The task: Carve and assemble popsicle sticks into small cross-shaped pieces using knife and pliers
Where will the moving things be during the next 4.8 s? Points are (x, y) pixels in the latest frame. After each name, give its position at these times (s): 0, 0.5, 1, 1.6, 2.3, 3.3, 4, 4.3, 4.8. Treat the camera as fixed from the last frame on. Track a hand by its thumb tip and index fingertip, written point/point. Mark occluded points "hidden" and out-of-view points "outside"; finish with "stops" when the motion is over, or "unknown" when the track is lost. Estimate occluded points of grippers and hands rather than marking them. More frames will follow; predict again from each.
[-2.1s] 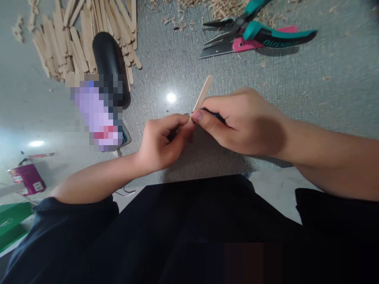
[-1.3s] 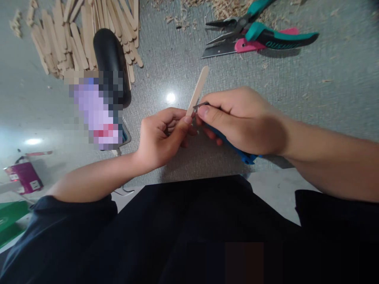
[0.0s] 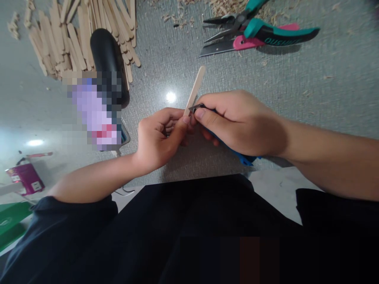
wooden popsicle stick: (194, 94) (193, 94) (193, 95) (193, 95) (193, 95) (185, 102) stops
blue utility knife: (223, 140) (224, 141) (224, 142) (224, 142) (223, 139) (216, 118) (217, 121) (217, 122) (217, 124)
left hand: (196, 115)/(193, 125) (197, 114)/(193, 124) (200, 116)/(186, 125) (202, 118)/(184, 124) (194, 119)/(182, 110) (197, 126)/(180, 97) (198, 124)/(181, 97) (198, 124)/(184, 96) (198, 125)/(189, 97)
right hand: (189, 114)/(201, 131) (190, 113)/(199, 131) (189, 114)/(202, 132) (189, 114)/(204, 131) (189, 114)/(200, 131) (191, 116)/(191, 122) (194, 120)/(191, 131) (195, 120)/(206, 135) (191, 122)/(206, 136)

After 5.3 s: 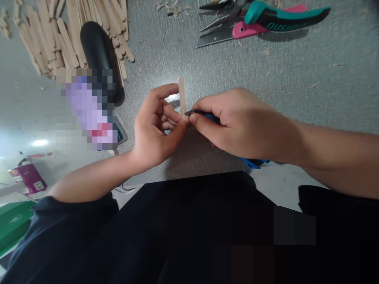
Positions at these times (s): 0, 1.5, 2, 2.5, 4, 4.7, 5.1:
blue utility knife: (214, 121) (214, 121) (223, 142) (235, 153) (232, 137) (226, 140) (230, 144)
left hand: (198, 124)/(179, 91) (194, 121)/(184, 87) (195, 120)/(180, 90) (189, 118)/(177, 93) (190, 125)/(180, 83) (191, 123)/(185, 85) (186, 120)/(192, 95)
right hand: (192, 117)/(208, 132) (195, 116)/(215, 126) (191, 116)/(205, 127) (190, 120)/(205, 130) (174, 119)/(196, 132) (178, 120)/(201, 134) (174, 122)/(202, 138)

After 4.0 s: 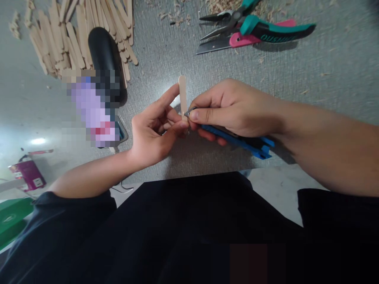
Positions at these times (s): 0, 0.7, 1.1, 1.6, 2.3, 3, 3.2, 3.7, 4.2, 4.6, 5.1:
wooden popsicle stick: (183, 97) (181, 97) (187, 101) (195, 104) (182, 97) (181, 97) (183, 98) (183, 99) (187, 103) stops
blue utility knife: (228, 137) (223, 140) (226, 144) (230, 144) (216, 125) (217, 128) (216, 131) (216, 133) (226, 152) (226, 153) (225, 143)
left hand: (189, 126)/(181, 86) (190, 124)/(185, 88) (185, 121)/(191, 97) (188, 123)/(193, 92) (193, 119)/(186, 101) (193, 119)/(185, 101) (190, 119)/(188, 108) (194, 121)/(187, 111) (187, 121)/(188, 118) (185, 124)/(185, 122) (198, 126)/(188, 117)
right hand: (174, 119)/(194, 133) (178, 121)/(199, 134) (174, 122)/(200, 138) (178, 126)/(205, 137) (185, 111)/(199, 126) (189, 111)/(203, 126) (187, 113)/(200, 129) (185, 114)/(199, 128) (189, 115)/(205, 129) (189, 117)/(202, 131) (180, 117)/(199, 133)

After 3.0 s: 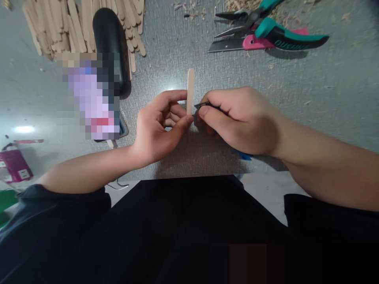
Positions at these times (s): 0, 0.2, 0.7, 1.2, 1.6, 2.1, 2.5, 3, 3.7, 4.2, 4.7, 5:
wooden popsicle stick: (190, 95) (192, 96) (192, 96) (194, 101) (194, 103) (193, 100) (193, 99) (192, 101) (193, 99) (193, 100) (193, 103) (194, 104)
blue utility knife: (223, 130) (221, 133) (222, 134) (229, 155) (229, 155) (230, 146) (230, 142) (229, 142) (227, 144) (224, 142) (220, 122) (221, 122)
left hand: (201, 119)/(193, 99) (197, 118)/(196, 106) (202, 121)/(195, 109) (192, 120)/(194, 117) (190, 123)/(190, 121) (204, 127)/(195, 116) (198, 126)/(196, 112) (201, 125)/(194, 112) (198, 126)/(197, 107) (196, 124)/(195, 105) (196, 125)/(200, 105) (196, 124)/(200, 106)
right hand: (195, 110)/(209, 127) (194, 112)/(205, 129) (190, 112)/(204, 128) (194, 114)/(210, 130) (193, 117)/(207, 132) (185, 116)/(205, 133) (182, 116)/(203, 132) (187, 110)/(201, 128) (188, 112)/(200, 131) (190, 113)/(203, 131) (193, 117)/(201, 132) (193, 119)/(207, 133)

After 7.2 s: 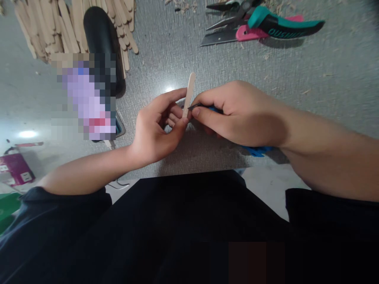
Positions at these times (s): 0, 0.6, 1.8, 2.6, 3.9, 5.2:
blue utility knife: (228, 131) (225, 128) (225, 129) (230, 130) (230, 156) (227, 144)
left hand: (193, 123)/(195, 93) (192, 122)/(196, 95) (195, 125)/(197, 95) (193, 121)/(199, 95) (191, 117)/(194, 98) (188, 117)/(195, 94)
right hand: (189, 114)/(208, 127) (189, 117)/(199, 130) (192, 117)/(204, 132) (190, 112)/(200, 127) (189, 111)/(203, 125) (176, 112)/(199, 129)

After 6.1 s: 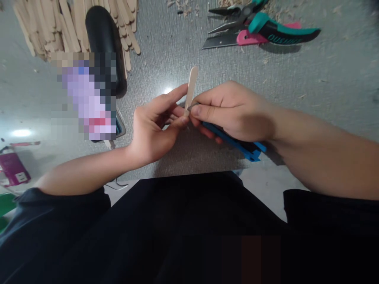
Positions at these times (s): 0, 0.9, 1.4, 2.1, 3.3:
wooden popsicle stick: (190, 92) (204, 101) (191, 97) (181, 89) (190, 93)
blue utility knife: (228, 138) (246, 142) (242, 134) (225, 133) (221, 146)
left hand: (194, 118)/(195, 91) (193, 125)/(188, 94) (193, 124)/(183, 102) (184, 107)/(172, 108) (201, 112)/(182, 119)
right hand: (178, 113)/(198, 130) (190, 124)/(217, 138) (181, 110)/(210, 125) (178, 100)/(201, 115) (185, 112)/(195, 129)

